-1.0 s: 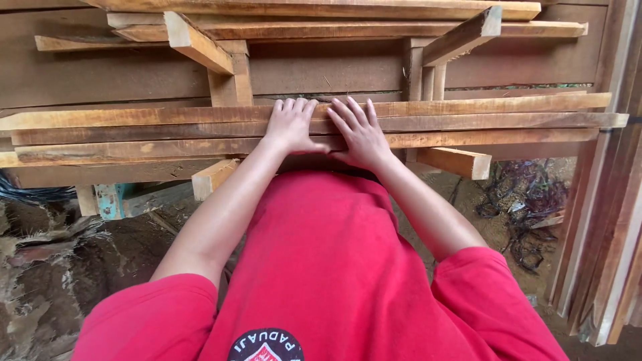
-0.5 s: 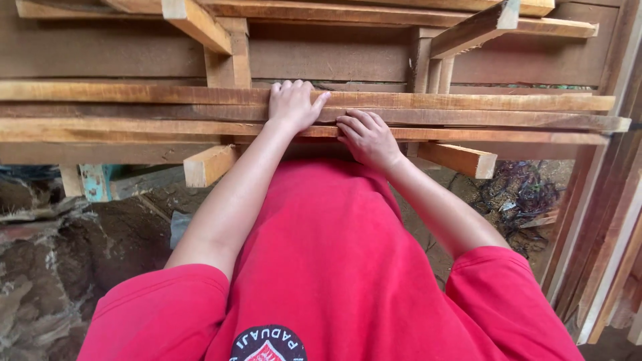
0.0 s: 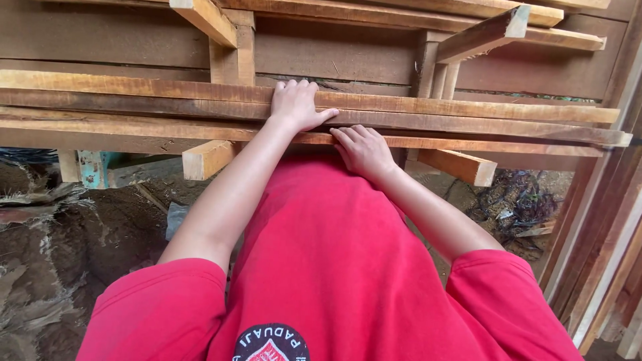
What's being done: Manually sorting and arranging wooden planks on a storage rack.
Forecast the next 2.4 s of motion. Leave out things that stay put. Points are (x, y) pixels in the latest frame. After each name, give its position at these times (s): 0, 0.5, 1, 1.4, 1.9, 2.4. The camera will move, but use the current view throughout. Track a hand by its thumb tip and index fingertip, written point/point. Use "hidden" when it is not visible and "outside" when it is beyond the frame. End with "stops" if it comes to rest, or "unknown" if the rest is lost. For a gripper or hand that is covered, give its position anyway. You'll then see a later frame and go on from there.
long orange-brown wooden plank: (311, 137) (328, 107) (330, 107) (334, 80) (335, 67) (335, 67)
long tan wooden plank: hidden (317, 131) (317, 131) (317, 131) (317, 131) (333, 125)
left hand: (334, 110)/(314, 94) (344, 81)/(311, 98) (313, 124)/(312, 94) (320, 91)/(323, 65) (326, 106)/(316, 78) (316, 131)/(319, 112)
right hand: (335, 145)/(334, 128) (341, 105)/(339, 98) (337, 114)/(343, 94) (348, 91)/(350, 69) (339, 91)/(346, 62) (352, 133)/(356, 112)

